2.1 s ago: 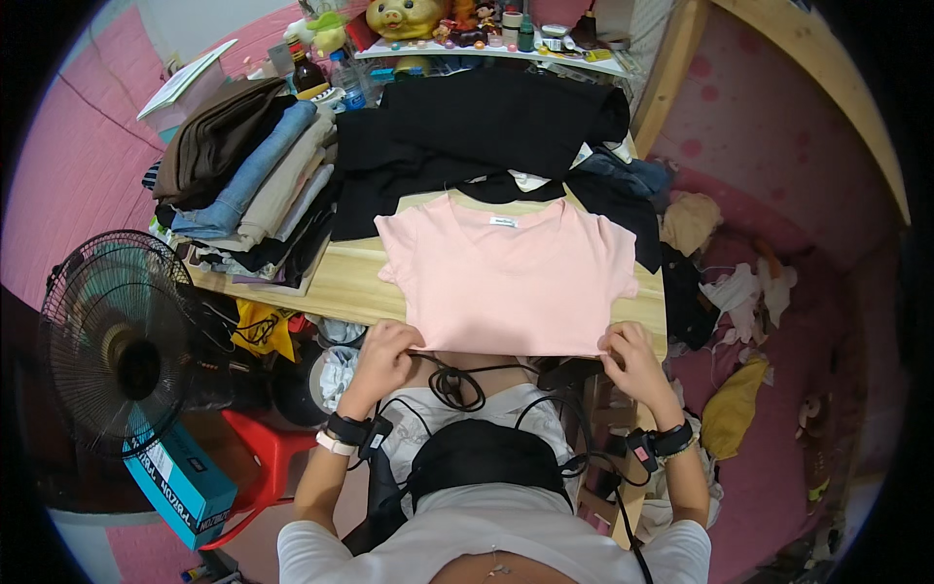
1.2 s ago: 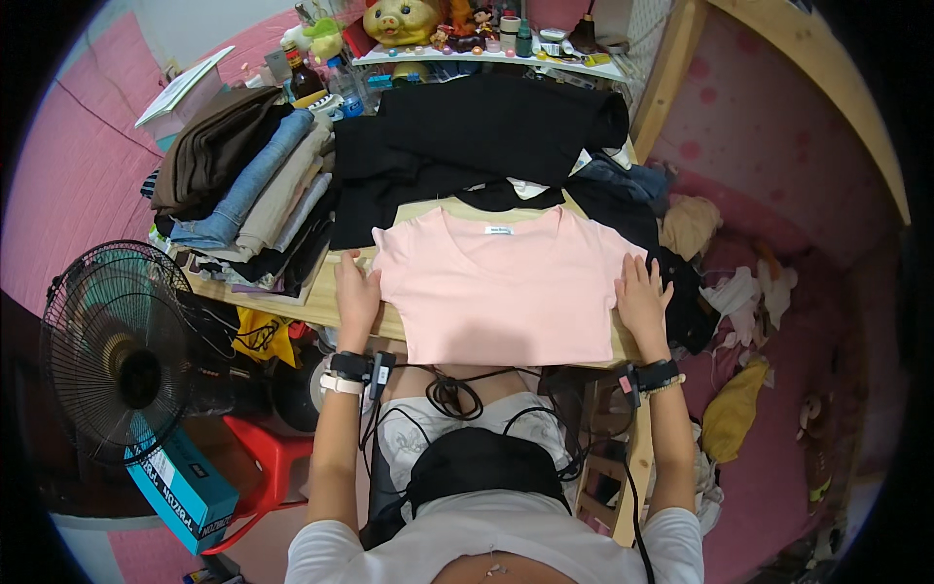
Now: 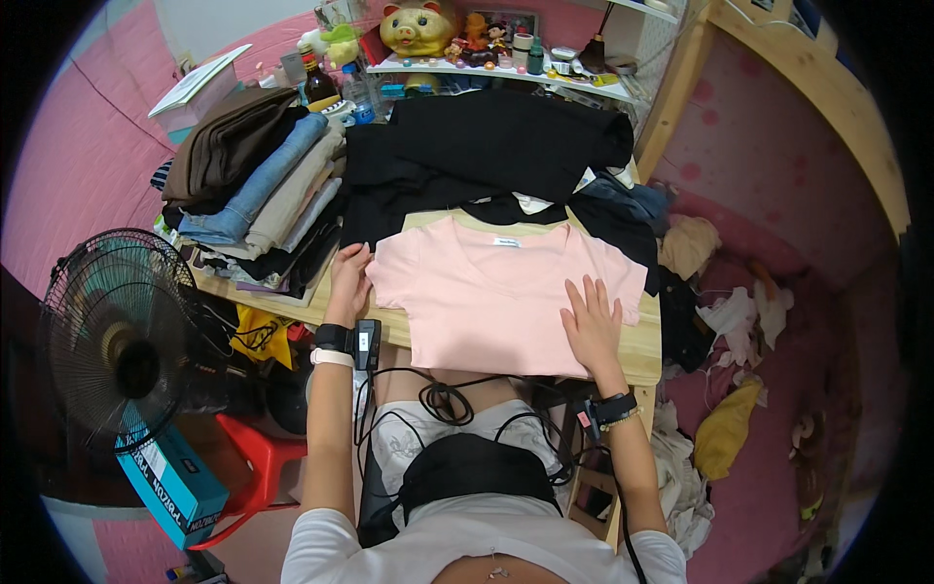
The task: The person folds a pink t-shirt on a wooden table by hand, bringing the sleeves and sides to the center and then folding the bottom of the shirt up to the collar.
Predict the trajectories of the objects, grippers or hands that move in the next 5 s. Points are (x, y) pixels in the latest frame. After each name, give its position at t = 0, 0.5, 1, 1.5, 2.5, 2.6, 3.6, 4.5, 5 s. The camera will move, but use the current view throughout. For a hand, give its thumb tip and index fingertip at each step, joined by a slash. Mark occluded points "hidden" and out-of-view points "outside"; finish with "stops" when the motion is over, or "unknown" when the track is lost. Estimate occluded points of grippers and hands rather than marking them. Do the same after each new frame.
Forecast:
left hand: (365, 243)/(358, 239) (389, 233)/(382, 238) (399, 266)/(393, 255) (437, 304)/(421, 267) (465, 321)/(453, 284) (465, 321)/(453, 285) (477, 327)/(463, 293) (451, 337)/(439, 301) (446, 363)/(439, 317)
right hand: (564, 314)/(570, 284) (561, 314)/(567, 284) (561, 315)/(568, 285) (565, 294)/(569, 284) (560, 258)/(562, 230) (559, 258)/(562, 230) unknown

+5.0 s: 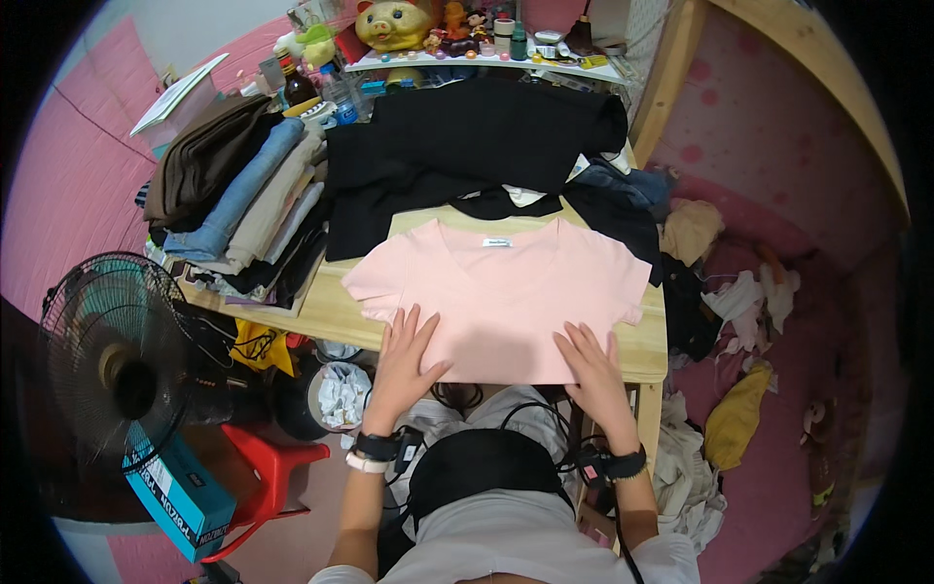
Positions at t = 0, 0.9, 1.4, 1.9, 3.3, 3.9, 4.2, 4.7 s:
pink t-shirt: (498, 304) (504, 309) (513, 360) (503, 291) (499, 298) (475, 301) (480, 288) (470, 296)
left hand: (442, 367)/(432, 319) (396, 359)/(408, 337) (353, 252)/(366, 260) (453, 311)/(444, 272) (447, 307)/(422, 265) (369, 357)/(364, 357) (390, 338)/(376, 350) (364, 326)/(354, 328)
right hand: (574, 383)/(563, 339) (619, 349)/(611, 342) (676, 258)/(666, 254) (550, 319)/(552, 282) (552, 285)/(563, 249) (481, 285)/(478, 261) (404, 278)/(402, 270) (392, 265)/(390, 259)

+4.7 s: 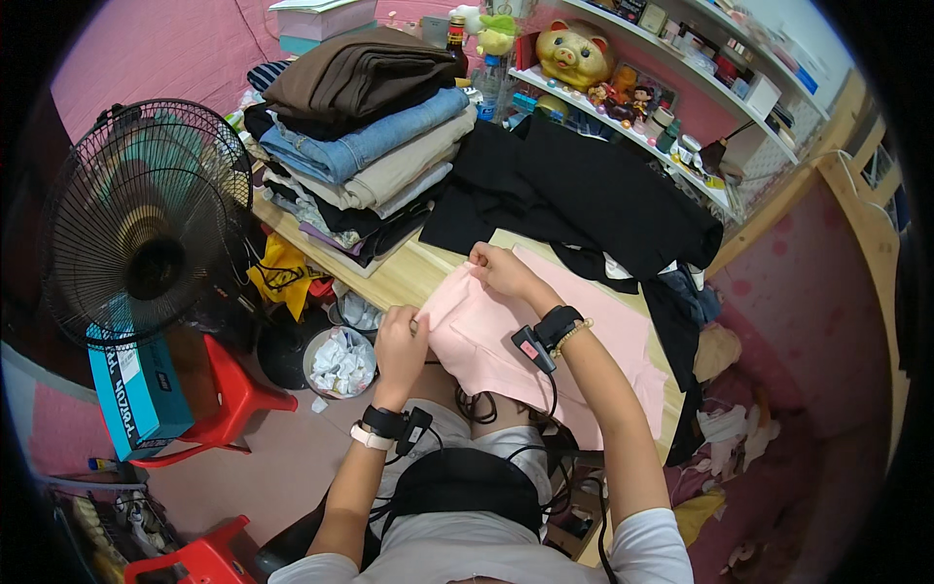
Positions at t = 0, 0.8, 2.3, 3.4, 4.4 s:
pink t-shirt: (533, 333) (539, 349) (559, 353) (569, 359) (568, 360)
left hand: (426, 316)/(414, 314) (473, 322)/(464, 306) (476, 406)/(495, 393) unknown
right hand: (470, 271)/(471, 264) (516, 279)/(508, 272) (554, 275)/(563, 273) (533, 306)/(530, 283) (528, 350)/(525, 315)

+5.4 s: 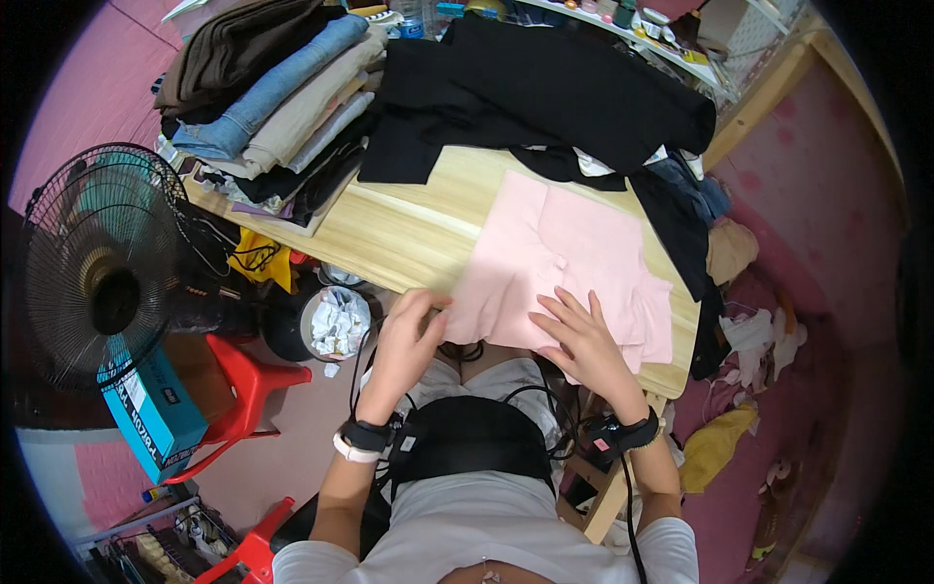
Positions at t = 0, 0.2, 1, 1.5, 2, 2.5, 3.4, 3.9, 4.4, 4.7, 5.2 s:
pink t-shirt: (558, 273) (563, 271) (561, 272) (540, 272) (524, 268) (513, 269) (494, 260) (490, 258) stops
left hand: (446, 315)/(447, 301) (494, 304)/(501, 270) (524, 318)/(525, 268) (498, 321)/(518, 281) (586, 364)/(608, 336) (551, 346)/(564, 328) (477, 288)/(447, 230) (450, 265)/(422, 216) (440, 270)/(431, 227) (535, 320)/(544, 277) (473, 317)/(479, 277)
right hand: (543, 351)/(535, 317) (554, 340)/(549, 330) (543, 316)/(547, 274) (651, 312)/(648, 289) (636, 250)/(618, 234) (627, 232)/(620, 224) (576, 214)/(563, 196) (572, 213)/(568, 203) (589, 205)/(587, 198) (570, 232)/(563, 205) (551, 264)/(547, 223)

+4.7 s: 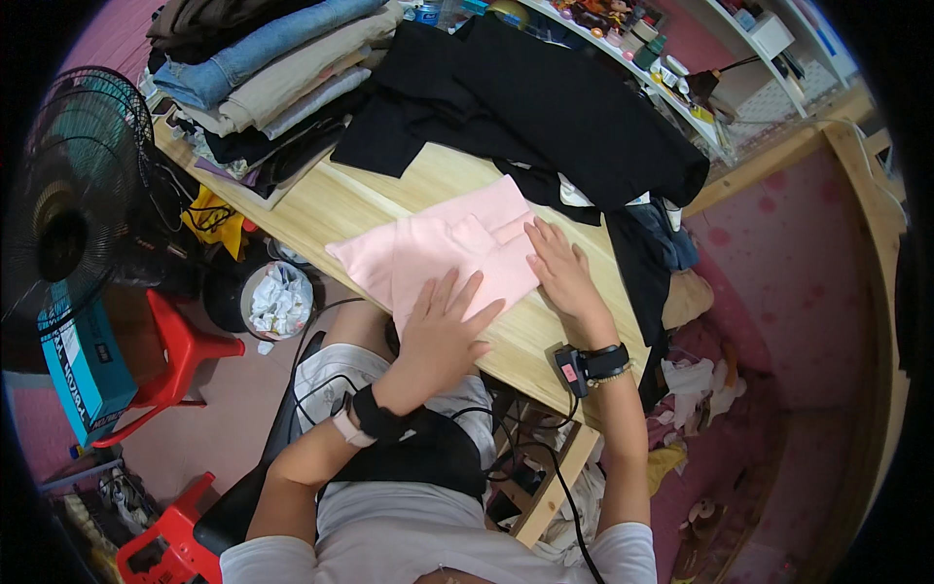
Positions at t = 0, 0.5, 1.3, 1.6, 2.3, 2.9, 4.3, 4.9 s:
pink t-shirt: (445, 260) (444, 267) (462, 282) (462, 287) (464, 296) (459, 320) (465, 298) (467, 297)
left hand: (486, 339)/(503, 298) (424, 325)/(437, 286) (362, 346)/(382, 334) (364, 330)/(378, 311) (361, 324)/(393, 295) (379, 360)/(424, 345) (419, 251)/(408, 215) (427, 246)/(429, 224)
right hand: (535, 256)/(533, 228) (510, 285)/(515, 242) (522, 369)/(501, 347) (516, 391)/(503, 357) (546, 391)/(527, 350) (506, 394)/(491, 372) (530, 286)/(539, 270) (537, 277)/(545, 252)

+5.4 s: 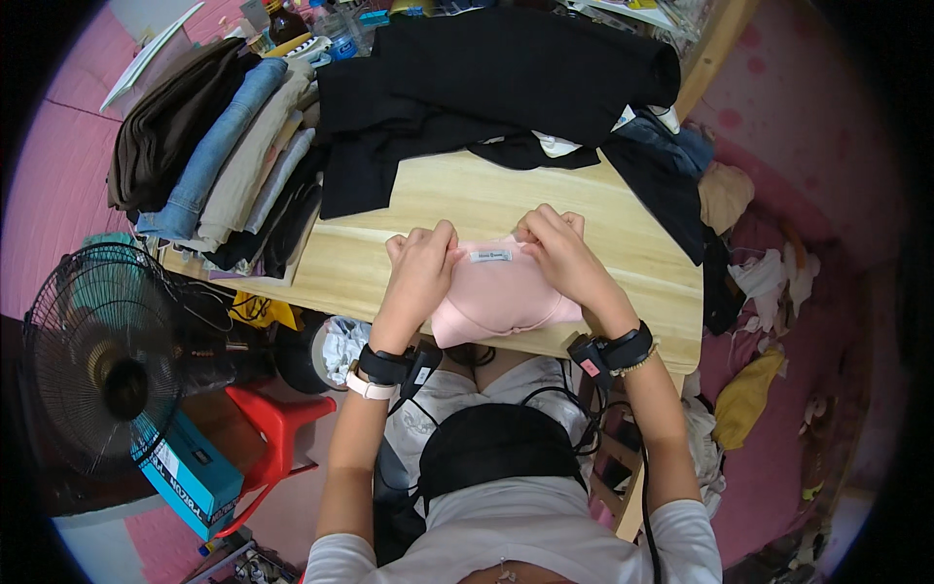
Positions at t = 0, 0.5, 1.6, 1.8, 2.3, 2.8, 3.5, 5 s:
pink t-shirt: (501, 289) (499, 289) (491, 276) (495, 276) (492, 275) (504, 317) (504, 260) (507, 278)
left hand: (464, 253)/(453, 250) (448, 249)/(439, 250) (471, 285)/(469, 252) (482, 272)/(477, 234) (479, 319)/(470, 261) (445, 356)/(457, 329) (498, 285)/(495, 237) (500, 261)/(497, 222)
right hand: (525, 252)/(527, 241) (532, 238)/(541, 235) (516, 280)/(515, 243) (518, 255)/(516, 221) (540, 274)/(537, 232) (565, 358)/(550, 329) (520, 273)/(532, 228) (515, 260)/(528, 221)

